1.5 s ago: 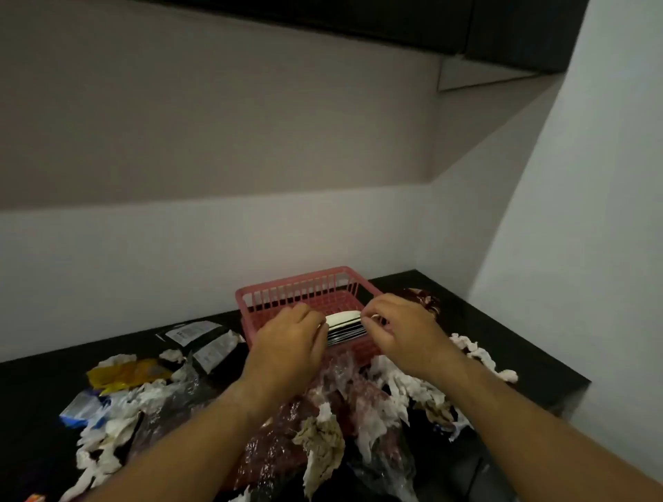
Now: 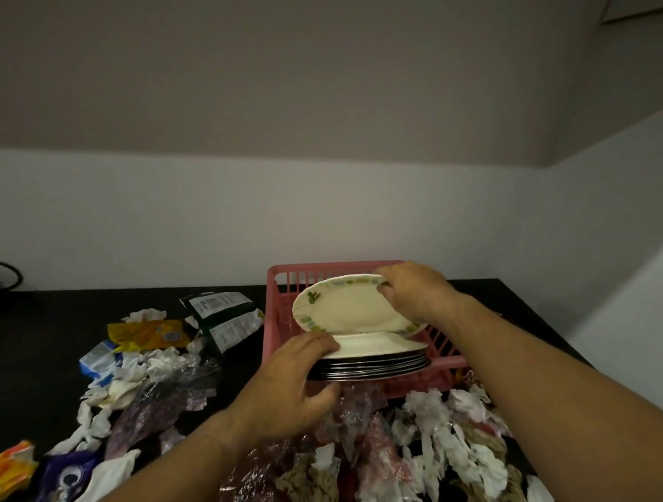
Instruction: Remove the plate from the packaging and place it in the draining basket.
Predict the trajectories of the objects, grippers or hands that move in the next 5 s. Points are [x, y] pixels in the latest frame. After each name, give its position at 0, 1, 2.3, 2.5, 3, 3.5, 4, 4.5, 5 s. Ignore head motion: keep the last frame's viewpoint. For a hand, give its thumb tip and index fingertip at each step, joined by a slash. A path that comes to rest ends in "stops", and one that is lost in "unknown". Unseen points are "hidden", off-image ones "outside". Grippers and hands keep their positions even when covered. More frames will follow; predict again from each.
cream plate with leaf-patterned rim: [354, 306] [424, 259] [427, 273] [425, 283] [431, 302] [428, 301] [399, 274] stops
cream plate with leaf-patterned rim: [371, 345] [373, 282] [313, 317] [313, 318] [313, 317] [311, 315] [316, 309] [322, 299] [364, 259]
stainless steel plate: [371, 359] hidden [304, 321] [303, 326] [301, 333] [301, 330] [307, 322] [300, 326] [304, 321]
stainless steel plate: [371, 375] [351, 293] [293, 323] [292, 328] [292, 337] [290, 334] [290, 325] stops
left hand: [340, 384]/[341, 338] [331, 256]/[341, 241] [290, 275]/[313, 270] [312, 260]/[310, 275] [306, 266]/[298, 236] [308, 260]/[295, 236] [310, 254]/[315, 238] [303, 257]/[306, 237] [291, 265]/[291, 267]
right hand: [380, 281]/[376, 278] [453, 242]/[449, 250] [447, 260]/[442, 253] [441, 269]/[438, 262] [450, 295]/[451, 295] [442, 295]/[470, 260] [308, 296]/[314, 273] [332, 289]/[335, 271] [391, 235]/[387, 226]

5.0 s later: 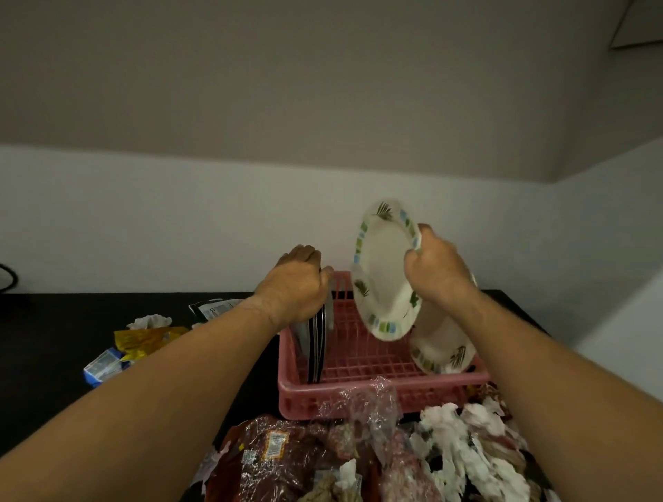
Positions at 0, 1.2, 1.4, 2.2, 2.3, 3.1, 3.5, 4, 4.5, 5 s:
cream plate with leaf-patterned rim: [386, 270] [417, 311] [419, 312] [421, 313] [422, 313] [417, 310] stops
stainless steel plate: [325, 331] [326, 328] [326, 328] [326, 324] [326, 323] [322, 323] [322, 324] [322, 321] [325, 316] [330, 311]
left hand: [313, 275]/[311, 276] [314, 278]/[311, 275] [316, 273]/[314, 267] [314, 266]/[315, 257] stops
right hand: [416, 248]/[410, 238] [435, 301]/[433, 285] [436, 305]/[434, 284] [434, 304]/[444, 270] [435, 298]/[444, 273] [324, 307]/[325, 291] [324, 306]/[320, 306] [320, 308]/[324, 324] [333, 301]/[334, 318] [341, 282]/[339, 284]

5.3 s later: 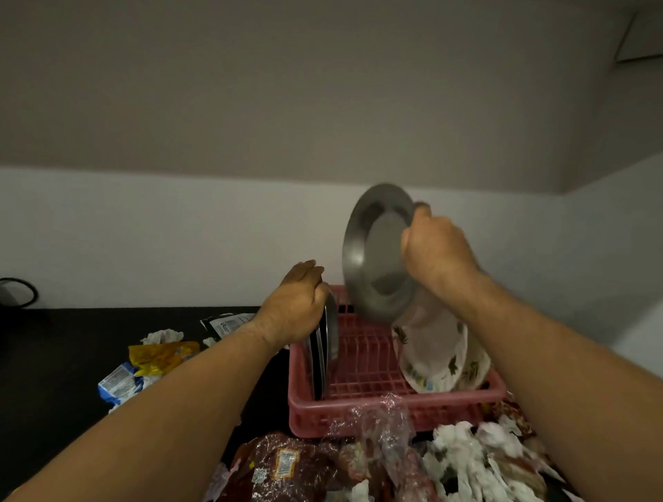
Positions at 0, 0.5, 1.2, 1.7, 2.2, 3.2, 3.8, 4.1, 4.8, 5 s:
stainless steel plate: [381, 253] [415, 316] [408, 330] [410, 338] [406, 342] [406, 309] stops
stainless steel plate: [328, 340] [334, 346] [335, 346] [334, 346] [332, 347] [339, 309] [375, 315] [369, 328] [373, 335] [372, 335]
stainless steel plate: hidden hidden hidden hidden hidden [320, 354] [324, 345] stops
left hand: [321, 284]/[321, 269] [322, 283]/[321, 266] [320, 284]/[319, 268] [319, 285]/[319, 269] [321, 284]/[320, 269] [320, 278]/[317, 259] [322, 281]/[312, 262] [321, 282]/[311, 262] [319, 277]/[314, 263] [307, 277]/[313, 260]
right hand: [422, 229]/[422, 213] [422, 286]/[424, 244] [428, 307]/[424, 258] [428, 320]/[428, 277] [401, 290]/[404, 260] [364, 291]/[368, 271] [398, 299]/[398, 272] [393, 317]/[392, 289] [375, 325]/[390, 308] [375, 318]/[396, 291]

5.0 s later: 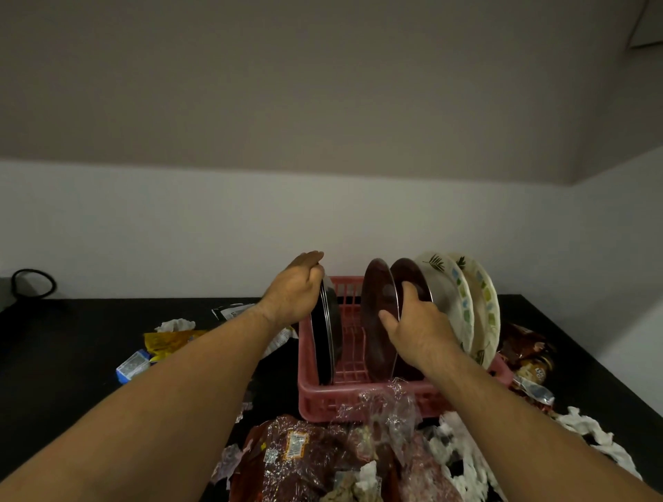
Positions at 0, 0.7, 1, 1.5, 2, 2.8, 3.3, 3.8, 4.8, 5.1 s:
stainless steel plate: [379, 319] [380, 290] stops
stainless steel plate: [331, 327] [331, 325] [336, 319] [347, 303] [365, 254] [362, 319] [365, 320] [367, 321] [365, 269] [365, 269]
stainless steel plate: hidden hidden [324, 337] [324, 339] [330, 335] [330, 333] [330, 332] [330, 331] stops
left hand: [315, 266]/[321, 250] [322, 265]/[327, 253] [322, 267]/[333, 258] [322, 269]/[330, 266] [323, 271]/[320, 257] [321, 271]/[320, 257] [322, 271]/[320, 257] [323, 271]/[321, 256] [326, 269]/[319, 256] [319, 269]/[325, 256]
right hand: [382, 305]/[402, 280] [325, 301]/[331, 288] [340, 291]/[337, 301] [363, 275]/[362, 271] [386, 239]/[388, 221] [381, 311]/[383, 286] [384, 328]/[389, 297] [378, 330]/[387, 312] [325, 318]/[331, 302] [327, 312]/[330, 296]

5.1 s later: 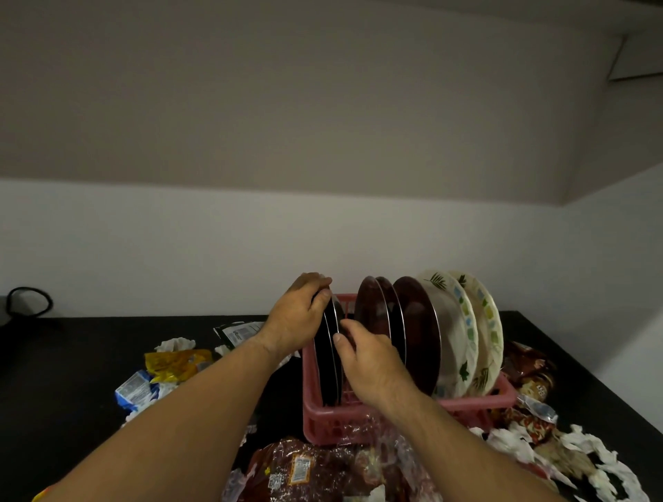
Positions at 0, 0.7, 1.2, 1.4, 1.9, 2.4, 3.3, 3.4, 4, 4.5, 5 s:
stainless steel plate: [336, 346] [346, 321] [354, 291] [350, 319] [355, 318] [357, 338] [358, 339] [361, 334] stops
stainless steel plate: hidden [331, 363] [329, 357] [328, 356] [328, 352] [328, 351] [327, 343] [327, 343] [334, 321] [348, 319] [345, 339]
stainless steel plate: [324, 355] [323, 366] [322, 362] [321, 361] [319, 360] [318, 357] [317, 345] [317, 345] [307, 298] [307, 269] [311, 285]
left hand: [326, 288]/[330, 275] [329, 290]/[332, 279] [326, 291]/[321, 272] [322, 296]/[319, 281] [317, 299]/[316, 283] [316, 292]/[316, 281] [305, 282]/[310, 269] [308, 282]/[310, 272] [309, 261]/[302, 285] [296, 210]/[297, 237] [302, 229]/[301, 255]
right hand: [335, 331]/[336, 315] [363, 303]/[362, 291] [368, 274]/[369, 256] [365, 300]/[368, 281] [370, 306]/[373, 276] [372, 321]/[369, 279] [352, 304]/[355, 299] [335, 306]/[341, 314] [352, 306]/[349, 300] [354, 306]/[351, 296] [355, 327]/[350, 329]

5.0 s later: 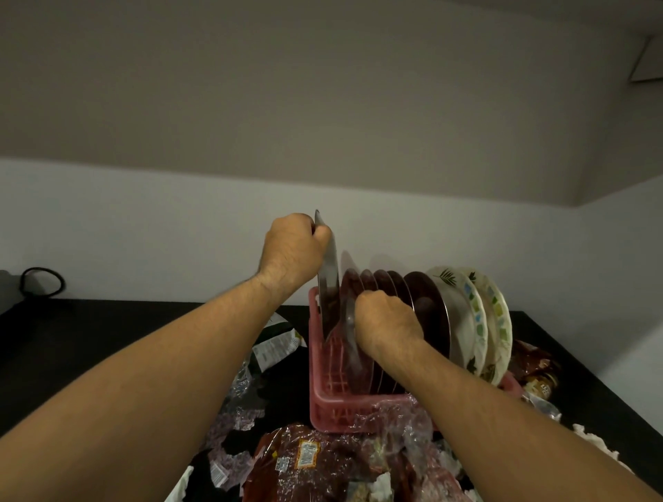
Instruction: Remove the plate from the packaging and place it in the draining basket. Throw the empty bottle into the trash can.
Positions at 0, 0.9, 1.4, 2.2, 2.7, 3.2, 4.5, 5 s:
stainless steel plate: [326, 275] [342, 302] [339, 329] [343, 330] [344, 331] [355, 336] [355, 336] hidden
left hand: [319, 219]/[317, 245] [336, 258]/[332, 284] [339, 281]/[337, 305] [353, 286]/[353, 313] [348, 278]/[339, 291] [396, 311]/[391, 310] [624, 389]/[607, 363] [522, 379]/[523, 335]
right hand: [367, 318]/[361, 320] [363, 309]/[361, 277] [362, 314]/[358, 279] [369, 321]/[358, 293] [378, 310]/[373, 293] [426, 318]/[419, 298] [657, 414]/[633, 394] [608, 373]/[593, 360]

